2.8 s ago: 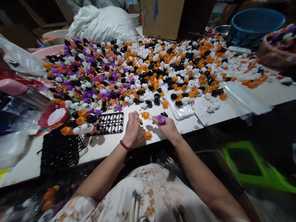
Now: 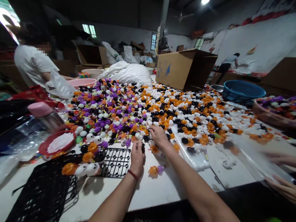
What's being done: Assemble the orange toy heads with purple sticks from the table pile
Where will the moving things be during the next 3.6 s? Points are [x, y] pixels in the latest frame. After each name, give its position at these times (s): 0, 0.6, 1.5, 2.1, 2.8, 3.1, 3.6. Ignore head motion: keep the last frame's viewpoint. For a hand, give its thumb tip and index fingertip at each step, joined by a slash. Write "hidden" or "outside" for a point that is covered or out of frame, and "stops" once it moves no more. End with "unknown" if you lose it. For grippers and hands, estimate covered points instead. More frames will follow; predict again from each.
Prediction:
black toy stick with yellow-green tip: hidden [152, 138] [150, 149] hidden hidden hidden hidden
white toy head: hidden hidden hidden hidden [150, 146] [150, 147] [141, 144]
left hand: [142, 141]/[143, 145] [140, 139]/[143, 145] [144, 142]/[145, 150] [148, 144]/[147, 141] [151, 143]/[151, 142] [150, 143]/[150, 144] [140, 138]/[139, 140]
right hand: [149, 130]/[149, 130] [151, 136]/[153, 136] [145, 148]/[148, 150] [173, 140]/[171, 137] [206, 149]/[207, 143] [204, 146]/[203, 141] [172, 158]/[167, 152]

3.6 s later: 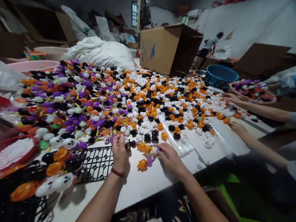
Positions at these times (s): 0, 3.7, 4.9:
pale orange toy stick: hidden [122, 121] [173, 157]
left hand: [124, 135]/[124, 137] [121, 138]/[118, 132] [136, 120]/[137, 116]
right hand: [160, 150]/[155, 144] [126, 125]/[126, 125] [175, 162]/[170, 154]

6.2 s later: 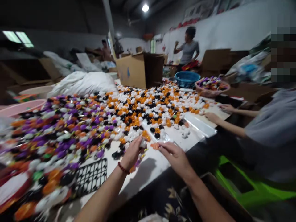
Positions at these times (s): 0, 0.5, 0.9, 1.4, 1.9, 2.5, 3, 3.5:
orange pumpkin toy head: [131, 169] [131, 169] [131, 169] [131, 169] [119, 154] hidden hidden hidden
purple toy stick: [138, 163] [138, 163] [138, 163] [138, 163] [125, 152] hidden hidden hidden
white toy head: hidden [144, 163] [136, 173] [127, 186] [127, 186] hidden hidden hidden
pale orange toy stick: [155, 146] [150, 166] [145, 180] [134, 182] [116, 163] hidden hidden hidden
black plastic grid rack: [90, 176] [90, 176] [90, 176] [90, 176] [88, 185] [84, 169] [77, 163] [80, 160]
right hand: [159, 150]/[156, 146] [154, 167]/[149, 164] [146, 180]/[142, 181] [140, 183]/[140, 179] [120, 161]/[121, 161] [104, 140]/[105, 139] unknown

